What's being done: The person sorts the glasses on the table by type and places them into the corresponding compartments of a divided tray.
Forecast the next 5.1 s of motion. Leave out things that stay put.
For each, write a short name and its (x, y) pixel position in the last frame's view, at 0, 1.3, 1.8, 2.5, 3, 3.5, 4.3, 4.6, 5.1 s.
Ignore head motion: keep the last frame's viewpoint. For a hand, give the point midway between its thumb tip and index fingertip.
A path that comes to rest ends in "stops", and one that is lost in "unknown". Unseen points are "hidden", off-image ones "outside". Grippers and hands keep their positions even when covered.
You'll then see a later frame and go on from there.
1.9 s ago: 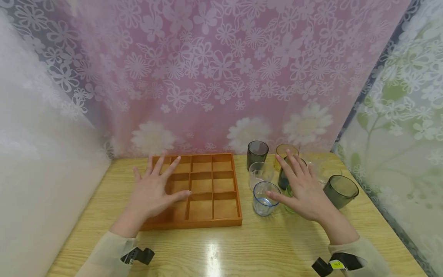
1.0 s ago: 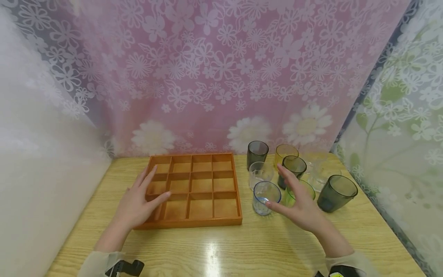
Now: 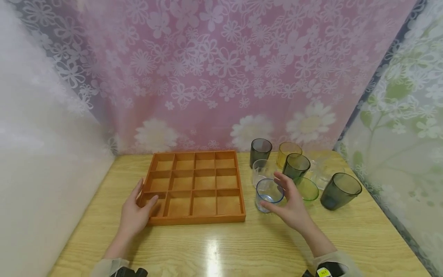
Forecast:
blue-tinted glass: (269, 195) (264, 199) (263, 198) (253, 187) (241, 177) (227, 167) (206, 156) (199, 152) (187, 151)
left hand: (155, 186) (147, 195) stops
right hand: (273, 187) (264, 196) (262, 196) (251, 187) (239, 176) (225, 165) (208, 151) (200, 147) (188, 148)

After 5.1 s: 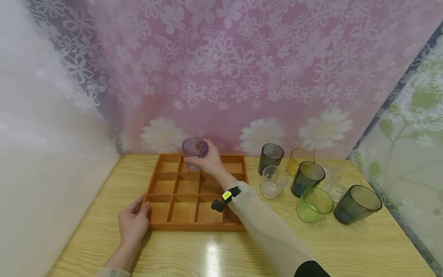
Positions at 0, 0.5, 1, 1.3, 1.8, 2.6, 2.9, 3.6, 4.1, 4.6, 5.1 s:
blue-tinted glass: (195, 153) (190, 158) stops
right hand: (196, 150) (193, 155) (196, 155) (206, 155) (235, 162) (293, 178) (310, 180) (324, 191) (322, 198) (318, 199) (315, 200)

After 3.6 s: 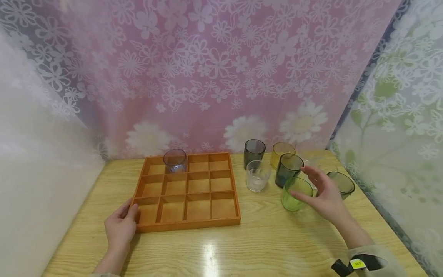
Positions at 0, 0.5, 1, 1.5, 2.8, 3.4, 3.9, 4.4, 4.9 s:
light green glass: (296, 195) (296, 195) (297, 194) (297, 195) (276, 190) (253, 180) (237, 169) (223, 161) (214, 159)
right hand: (301, 180) (301, 187) (298, 189) (295, 189) (272, 186) (250, 177) (233, 166) (221, 158) (212, 154)

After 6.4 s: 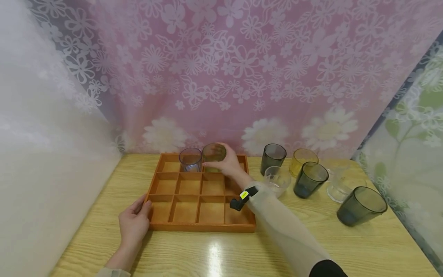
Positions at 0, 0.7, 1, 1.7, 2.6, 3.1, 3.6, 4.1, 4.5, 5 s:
right hand: (213, 153) (216, 156) (223, 157) (249, 160) (291, 166) (320, 170) (340, 172) (358, 174) (368, 179) (373, 188)

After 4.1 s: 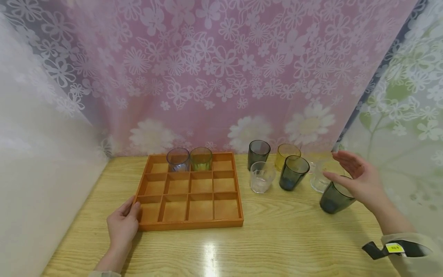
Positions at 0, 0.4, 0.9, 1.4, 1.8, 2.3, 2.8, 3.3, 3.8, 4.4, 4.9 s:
tall smoky gray glass: (337, 195) (337, 195) (337, 195) (340, 194) (336, 197) (334, 199) (332, 194) (315, 187) (288, 186) (256, 181) (235, 177)
right hand: (334, 164) (344, 168) (349, 177) (345, 186) (334, 193) (332, 193) (328, 188) (311, 182) (285, 181) (253, 179) (231, 176)

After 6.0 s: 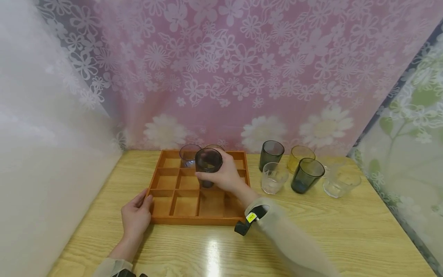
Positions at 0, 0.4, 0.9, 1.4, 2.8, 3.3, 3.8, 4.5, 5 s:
tall smoky gray glass: (208, 166) (194, 165) (186, 169) (185, 172) stops
right hand: (204, 163) (190, 161) (183, 166) (183, 169) (224, 170) (252, 170) (274, 168) (282, 168) (279, 170)

